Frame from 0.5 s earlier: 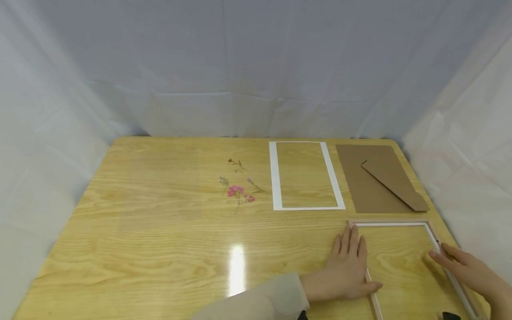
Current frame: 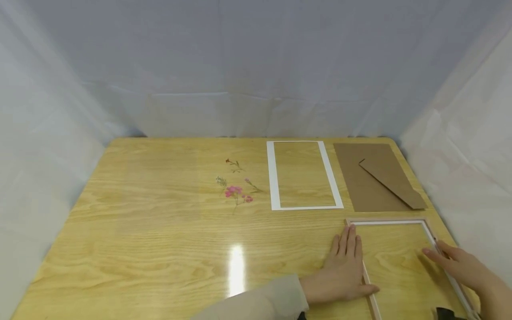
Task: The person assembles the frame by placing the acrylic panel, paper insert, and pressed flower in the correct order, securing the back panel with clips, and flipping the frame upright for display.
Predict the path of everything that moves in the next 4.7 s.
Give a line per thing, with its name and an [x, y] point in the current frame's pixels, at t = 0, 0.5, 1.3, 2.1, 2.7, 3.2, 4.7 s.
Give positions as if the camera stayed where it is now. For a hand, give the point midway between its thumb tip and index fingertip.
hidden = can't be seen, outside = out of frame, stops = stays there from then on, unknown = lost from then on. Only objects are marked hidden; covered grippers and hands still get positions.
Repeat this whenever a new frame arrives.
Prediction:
wooden picture frame: [410, 271] [399, 270] [381, 268] [361, 268] [342, 267] [327, 266] [298, 269]

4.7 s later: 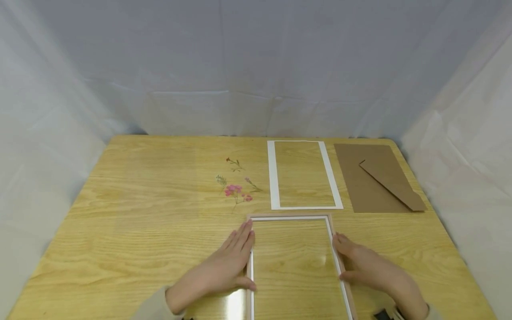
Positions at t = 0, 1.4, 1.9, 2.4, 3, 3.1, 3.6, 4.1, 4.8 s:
wooden picture frame: [296, 268] [277, 266] [276, 266] [280, 266] stops
left hand: [249, 256] [230, 252] [230, 252] [233, 252] stops
right hand: [325, 254] [306, 249] [304, 245] [309, 242] unknown

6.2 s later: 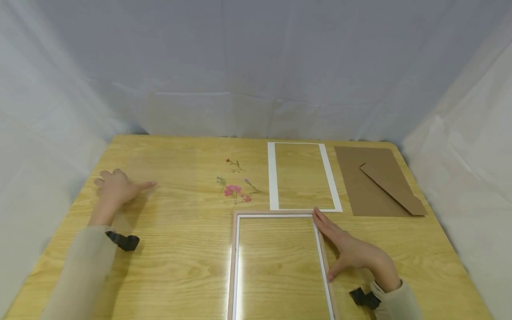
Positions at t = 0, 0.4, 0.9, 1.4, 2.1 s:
clear acrylic sheet: [158, 183] [158, 183] [158, 183] [157, 181] [142, 177]
left hand: [137, 178] [136, 183] [134, 187] [125, 185] [98, 160]

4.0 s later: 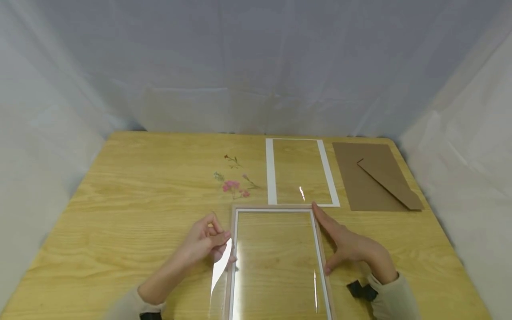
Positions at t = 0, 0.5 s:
clear acrylic sheet: [270, 244] [277, 257]
left hand: [221, 233] [231, 245]

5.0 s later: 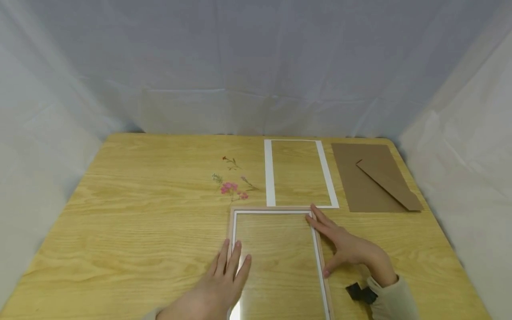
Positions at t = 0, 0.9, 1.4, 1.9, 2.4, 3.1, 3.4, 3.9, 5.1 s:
left hand: [239, 284] [243, 288] [242, 283] [241, 283] [246, 251] [251, 242] [252, 233] [253, 228] [251, 228]

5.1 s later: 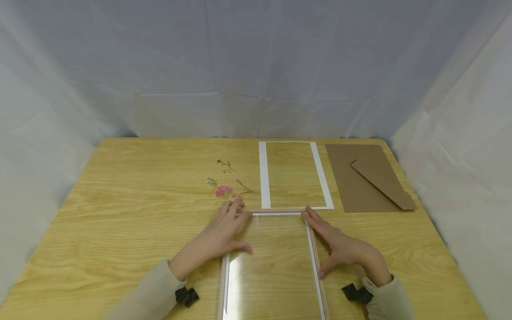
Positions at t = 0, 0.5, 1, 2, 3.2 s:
left hand: [247, 231] [234, 274] [237, 280] [235, 281] [254, 164]

